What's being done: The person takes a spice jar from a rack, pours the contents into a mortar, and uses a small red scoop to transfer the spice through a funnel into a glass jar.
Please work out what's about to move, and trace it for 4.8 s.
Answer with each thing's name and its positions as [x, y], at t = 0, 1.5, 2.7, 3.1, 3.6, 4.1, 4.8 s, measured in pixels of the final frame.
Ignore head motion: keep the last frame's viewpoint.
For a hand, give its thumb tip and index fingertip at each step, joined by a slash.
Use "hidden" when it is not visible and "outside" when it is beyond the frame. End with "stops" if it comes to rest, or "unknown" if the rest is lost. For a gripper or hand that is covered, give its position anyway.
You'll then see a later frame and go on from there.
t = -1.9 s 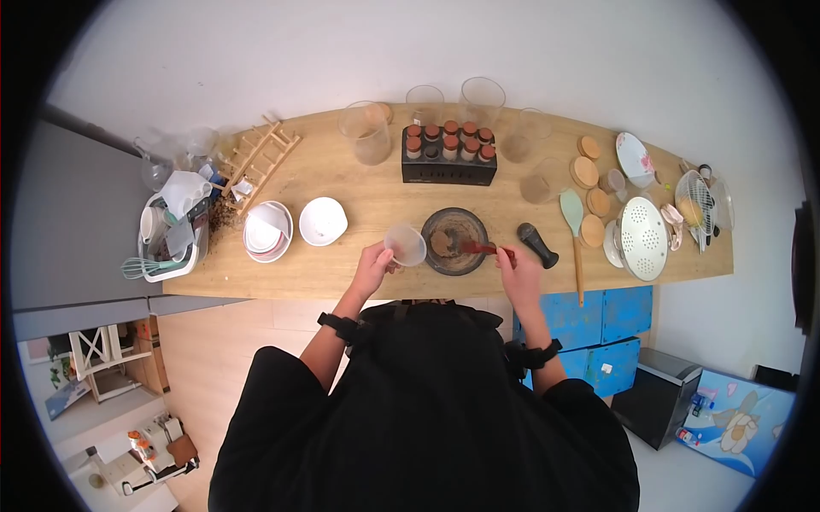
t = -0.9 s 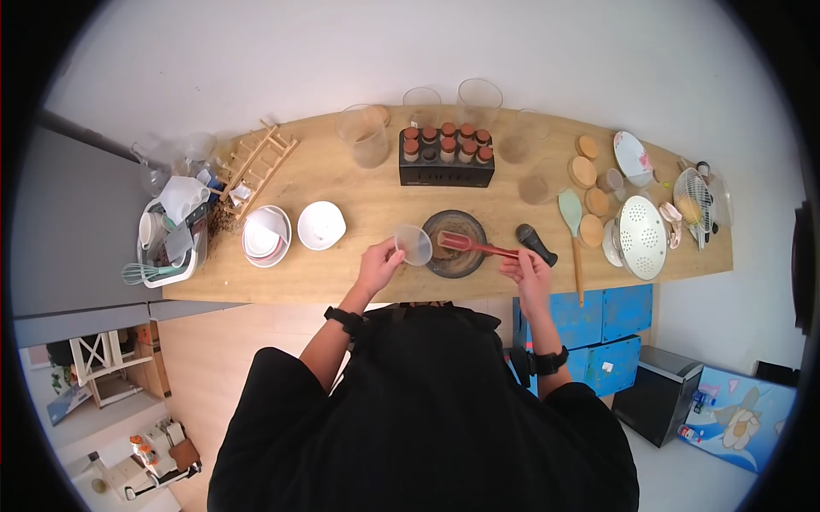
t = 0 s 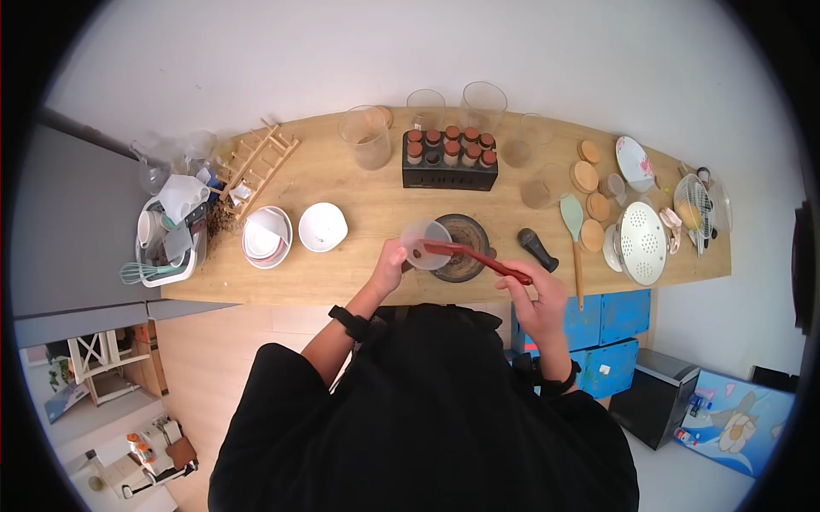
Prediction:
small red spatula scoop: [477, 256] [481, 248] [472, 269] [474, 273] [484, 249] [472, 252] [476, 250]
translucent plastic funnel: [427, 244] [410, 254] [426, 256] [433, 258] [407, 248] stops
left hand: [399, 244]/[427, 248] [395, 252]/[405, 263] [410, 268]/[422, 245] [412, 262]/[427, 255] [394, 251]/[402, 253] [390, 256]/[399, 260] [390, 256]/[398, 261]
right hand: [500, 279]/[505, 264] [494, 249]/[497, 243] [501, 295]/[503, 277] [495, 298]/[498, 280] [495, 263]/[499, 252] [478, 263]/[480, 252] [500, 241]/[495, 244]

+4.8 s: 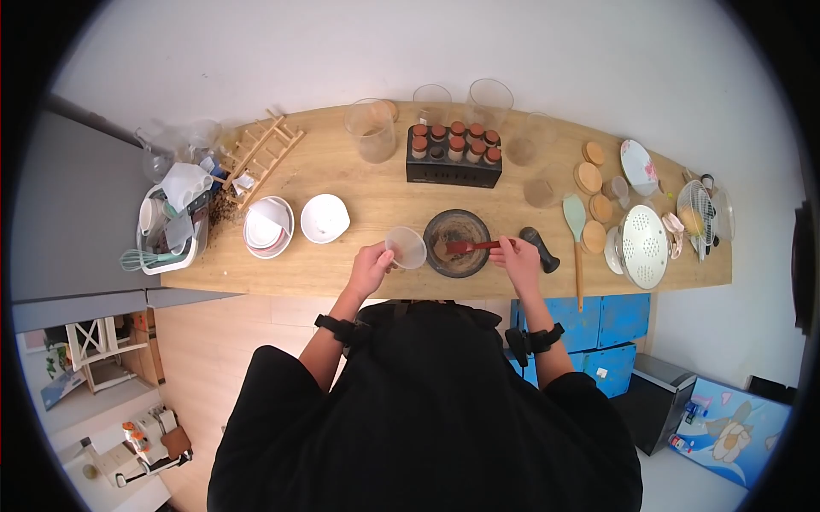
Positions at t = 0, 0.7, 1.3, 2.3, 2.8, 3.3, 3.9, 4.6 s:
small red spatula scoop: [478, 246] [481, 247] [487, 241] [462, 255] [476, 247] stops
translucent plastic funnel: [405, 247] [414, 241] [398, 227] [390, 235] [393, 239] [392, 241] [400, 246] [405, 245]
left hand: [391, 249]/[399, 254] [404, 244]/[404, 244] [370, 223]/[409, 240] [365, 236]/[392, 248] [370, 241]/[393, 252] [369, 243]/[391, 253] [378, 246]/[394, 255] [392, 247]/[398, 256]
right hand: [502, 237]/[497, 241] [526, 250]/[514, 251] [514, 253]/[514, 243] [471, 269]/[470, 258] [479, 259]/[481, 248] [474, 254]/[477, 245] [473, 249]/[478, 245] [507, 234]/[498, 241]

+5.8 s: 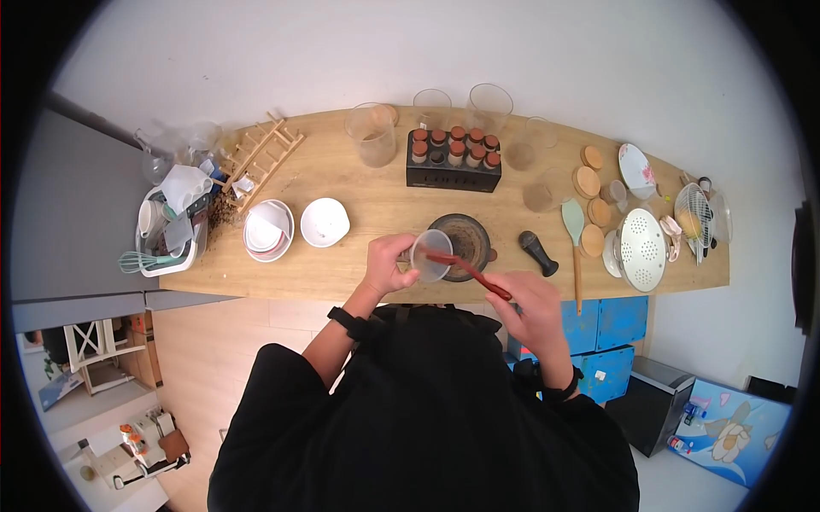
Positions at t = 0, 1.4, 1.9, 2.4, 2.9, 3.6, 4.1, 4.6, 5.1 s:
small red spatula scoop: [469, 269] [476, 245] [480, 249] [471, 253] [467, 254] [500, 235] [489, 252] [468, 254] [474, 250]
translucent plastic funnel: [430, 255] [406, 247] [407, 245] [406, 244] [431, 245] [402, 228] [404, 208] [406, 217] [412, 244]
glass spice tube: hidden hidden hidden hidden hidden [404, 270] [424, 263] [400, 259] [396, 267]
left hand: [425, 271]/[418, 247] [388, 249]/[401, 254] [390, 246]/[403, 252] [393, 246]/[399, 252] [421, 249]/[423, 246] [377, 216]/[417, 244] [378, 194]/[418, 228] [378, 208]/[417, 232] [396, 236]/[406, 258]
right hand: [489, 296]/[492, 277] [489, 234]/[491, 241] [498, 240]/[497, 248] [508, 248]/[497, 254] [500, 261]/[492, 251] [543, 260]/[537, 243] [508, 263]/[507, 251] [473, 268]/[474, 255] [491, 246]/[488, 245]

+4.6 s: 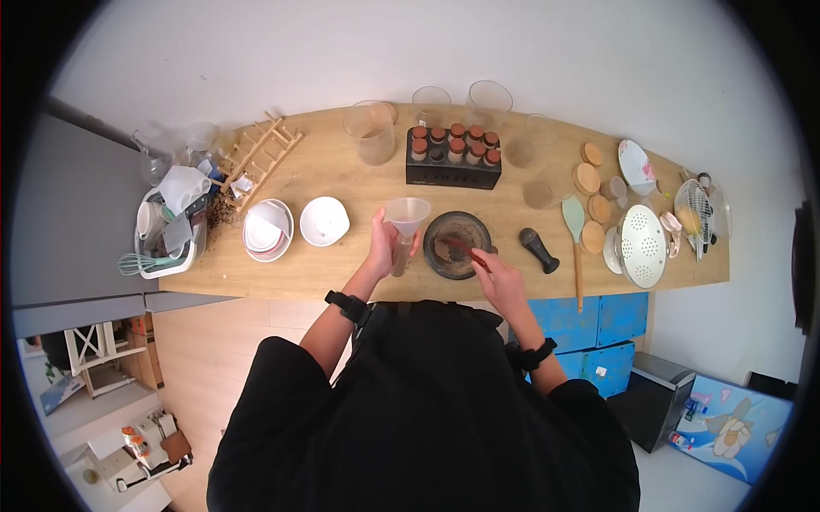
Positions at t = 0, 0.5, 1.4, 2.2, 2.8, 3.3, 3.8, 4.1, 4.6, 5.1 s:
small red spatula scoop: [469, 252] [475, 248] [475, 251] [485, 247] [466, 254] [479, 253] [472, 246] [469, 248] [467, 253] [475, 252]
translucent plastic funnel: [406, 215] [412, 243] [411, 240] [415, 237] [408, 242] [409, 243] [408, 243] [407, 244] [432, 245] [417, 242]
left hand: [378, 206]/[417, 230] [396, 235]/[406, 256] [396, 235]/[402, 252] [392, 232]/[410, 244] [386, 238]/[404, 251] [387, 239]/[404, 253] [388, 239]/[403, 255] [388, 239]/[402, 253] [416, 242]/[420, 249] [398, 238]/[411, 254]
right hand: [474, 266]/[476, 253] [492, 244]/[489, 243] [516, 251]/[504, 252] [497, 258]/[498, 247] [479, 272]/[478, 257] [487, 268]/[488, 256] [505, 233]/[497, 240] [509, 239]/[498, 245] [511, 258]/[500, 254] [485, 265]/[486, 254]

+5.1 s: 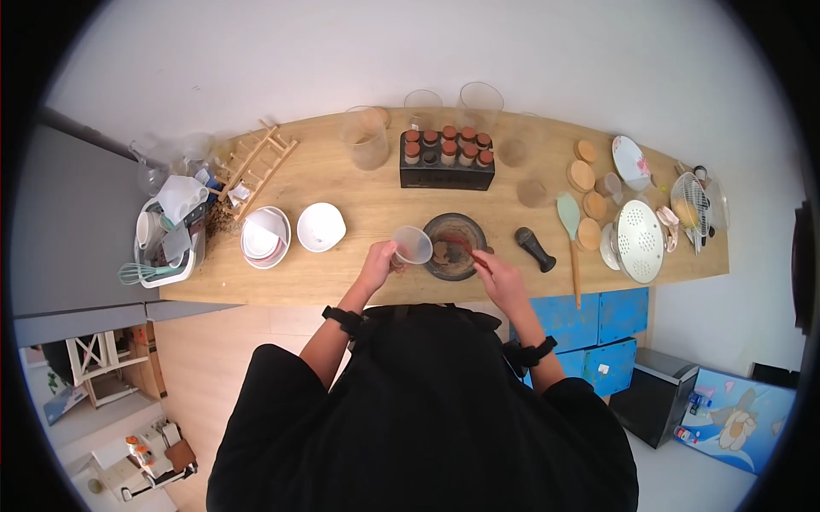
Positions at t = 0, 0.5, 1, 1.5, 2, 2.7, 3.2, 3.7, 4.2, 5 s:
left hand: [393, 242]/[406, 256] [386, 244]/[401, 260] [392, 250]/[403, 267] [393, 253]/[400, 268] [404, 249]/[408, 261] [367, 235]/[396, 252] [378, 242]/[398, 259] [379, 245]/[397, 263] [393, 245]/[402, 261] [394, 244]/[406, 259]
right hand: [480, 265]/[480, 254] [476, 271]/[476, 258] [463, 245]/[467, 244] [502, 233]/[491, 241] [510, 250]/[497, 251] [476, 272]/[475, 259] [469, 257]/[471, 248] [500, 229]/[491, 238] [518, 238]/[505, 243] [476, 268]/[476, 255]

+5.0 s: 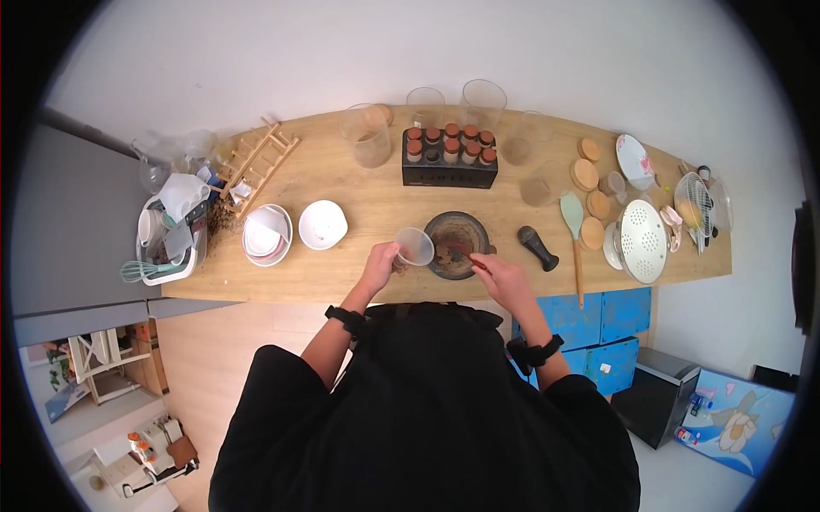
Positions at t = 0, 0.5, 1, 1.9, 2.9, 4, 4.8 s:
small red spatula scoop: [470, 259] [472, 252] [461, 240] [466, 242] [482, 237] [470, 254] [465, 248]
left hand: [395, 242]/[408, 257] [394, 246]/[406, 261] [396, 251]/[405, 265] [403, 254]/[402, 266] [395, 241]/[410, 255] [375, 238]/[399, 256] [384, 245]/[400, 263]
right hand: [478, 267]/[478, 254] [476, 266]/[477, 253] [472, 218]/[470, 226] [503, 221]/[491, 231] [522, 251]/[514, 241] [474, 266]/[475, 255] [470, 254]/[474, 246]

